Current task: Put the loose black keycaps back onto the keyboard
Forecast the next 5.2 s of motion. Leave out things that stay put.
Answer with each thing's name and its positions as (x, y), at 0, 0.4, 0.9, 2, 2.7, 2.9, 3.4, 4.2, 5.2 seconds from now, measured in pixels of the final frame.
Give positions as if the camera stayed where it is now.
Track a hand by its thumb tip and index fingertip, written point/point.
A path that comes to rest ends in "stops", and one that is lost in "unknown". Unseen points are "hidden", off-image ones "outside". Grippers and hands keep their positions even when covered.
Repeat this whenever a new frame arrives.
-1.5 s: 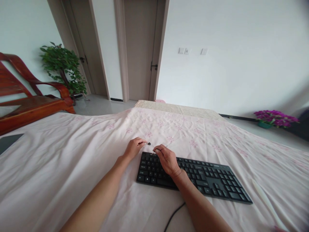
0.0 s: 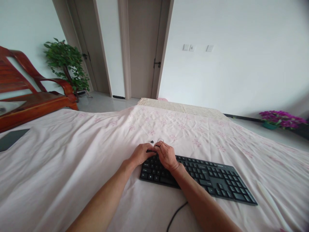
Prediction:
wire keycap puller: (159, 145) (158, 145) (154, 142) hidden hidden hidden hidden (161, 133) (163, 146)
black keycap: hidden (152, 145) (151, 143) (153, 142) (153, 143) (153, 142) (154, 140) (156, 137) (156, 137)
left hand: (155, 154)/(158, 152) (151, 147)/(152, 143) (151, 145)/(150, 137) (151, 143)/(153, 142) (150, 143)/(152, 142) (151, 142)/(153, 142) (151, 141)/(153, 140) (151, 135)/(152, 135) (156, 150)/(158, 151)
right hand: (157, 147)/(154, 149) (161, 144)/(157, 145) (153, 142)/(152, 142) (157, 142)/(156, 142) (156, 143)/(155, 142) (157, 141)/(155, 141) (158, 140)/(156, 139) (162, 129)/(160, 135) (159, 145)/(157, 148)

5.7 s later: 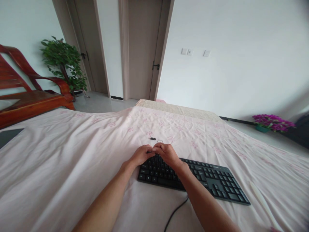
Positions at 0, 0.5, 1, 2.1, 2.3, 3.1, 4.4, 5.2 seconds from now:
wire keycap puller: (159, 146) (161, 146) (157, 152) hidden hidden (165, 145) (167, 152) (159, 146)
left hand: (155, 153)/(154, 156) (156, 155)/(157, 156) (155, 152)/(157, 151) (151, 146)/(151, 140) (151, 146)/(151, 140) (155, 148)/(157, 149) (162, 157)/(162, 157) (158, 146)/(155, 142)
right hand: (154, 147)/(152, 151) (157, 147)/(155, 153) (157, 150)/(154, 151) (160, 139)/(159, 139) (159, 139)/(159, 139) (165, 139)/(160, 142) (167, 147)/(164, 155) (158, 147)/(154, 145)

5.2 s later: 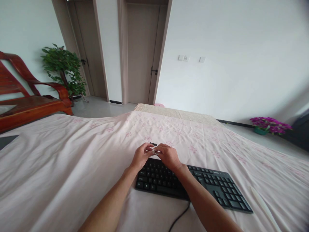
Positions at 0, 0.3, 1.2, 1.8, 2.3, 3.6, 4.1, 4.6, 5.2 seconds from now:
black keyboard: (192, 184) (192, 184) (192, 184) (192, 184) (192, 184) (192, 184) (192, 184) (192, 184) (185, 184)
wire keycap puller: (157, 151) (159, 152) hidden hidden hidden (172, 147) (206, 174) (223, 183) (220, 183)
black keycap: (153, 152) (154, 152) (158, 145) stops
left hand: (155, 152)/(153, 147) (154, 150)/(153, 147) (147, 148)/(149, 147) (147, 147)/(149, 147) (147, 147)/(149, 147) (147, 148)/(149, 147) (151, 152)/(153, 151) (150, 157)/(151, 151) (148, 154)/(150, 149)
right hand: (156, 152)/(152, 150) (157, 152)/(154, 151) (160, 146)/(160, 145) (160, 147)/(160, 144) (160, 147)/(160, 144) (169, 144)/(168, 145) (216, 159)/(200, 164) (231, 165)/(217, 163) (227, 165)/(216, 164)

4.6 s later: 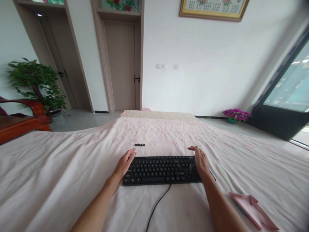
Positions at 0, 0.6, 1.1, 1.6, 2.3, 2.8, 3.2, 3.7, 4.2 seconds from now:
wire keycap puller: (193, 162) (193, 164) (179, 149) (147, 152) (143, 153) (144, 154) (141, 148) (144, 149) (144, 150)
left hand: (134, 153)/(135, 149) (131, 151)/(134, 148) (131, 150)/(135, 150) (141, 154)/(145, 153) (145, 159)/(143, 160) (144, 153)/(145, 152) (140, 153)/(142, 147) (140, 152)/(138, 142) (140, 154)/(139, 141)
right hand: (196, 147)/(188, 148) (196, 149)/(190, 150) (180, 138)/(174, 143) (147, 148)/(146, 151) (143, 150)/(143, 159) (144, 152)/(140, 154) (141, 148)/(136, 147) (142, 150)/(142, 150) (142, 150)/(142, 150)

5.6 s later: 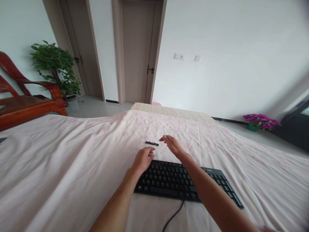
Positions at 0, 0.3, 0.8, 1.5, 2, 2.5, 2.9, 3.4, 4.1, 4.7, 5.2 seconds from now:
wire keycap puller: (166, 142) (171, 156) (167, 159) (166, 160) (170, 158) (168, 156) (164, 160) (163, 153) hidden hidden (170, 144)
black keycap: hidden hidden hidden hidden hidden hidden hidden (159, 156) (162, 147) stops
left hand: (152, 156)/(155, 150) (155, 158)/(160, 156) (158, 161)/(163, 161) (160, 164)/(161, 164) (159, 163)/(161, 163) (163, 162)/(163, 164) (163, 158)/(164, 157) (158, 158)/(159, 150) (157, 157)/(157, 147) (156, 157)/(160, 154) (157, 158)/(161, 155)
right hand: (164, 137)/(161, 142) (169, 148)/(166, 151) (165, 159)/(163, 159) (162, 161)/(160, 163) (163, 160)/(161, 161) (163, 157)/(163, 162) (164, 161)/(160, 161) (163, 151)/(157, 150) (164, 148)/(163, 148) (163, 146)/(162, 145) (169, 139)/(165, 145)

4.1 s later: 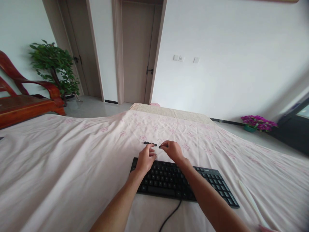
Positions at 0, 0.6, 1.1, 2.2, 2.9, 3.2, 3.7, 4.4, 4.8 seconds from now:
wire keycap puller: hidden hidden (168, 144) (168, 156) (171, 161) (172, 166) (165, 156) hidden hidden
black keycap: hidden hidden hidden hidden hidden (160, 159) (160, 156) (160, 147) (162, 146)
left hand: (155, 156)/(155, 147) (154, 157)/(158, 154) (155, 158)/(159, 155) (161, 163)/(164, 162) (167, 164)/(166, 165) (163, 161)/(165, 157) (160, 157)/(158, 147) (156, 156)/(157, 147) (156, 156)/(159, 150)
right hand: (162, 148)/(161, 148) (161, 146)/(160, 145) (167, 139)/(163, 145) (164, 155)/(164, 163) (171, 157)/(168, 165) (167, 163)/(163, 162) (163, 155)/(161, 156) (163, 147)/(163, 147) (164, 146)/(163, 144)

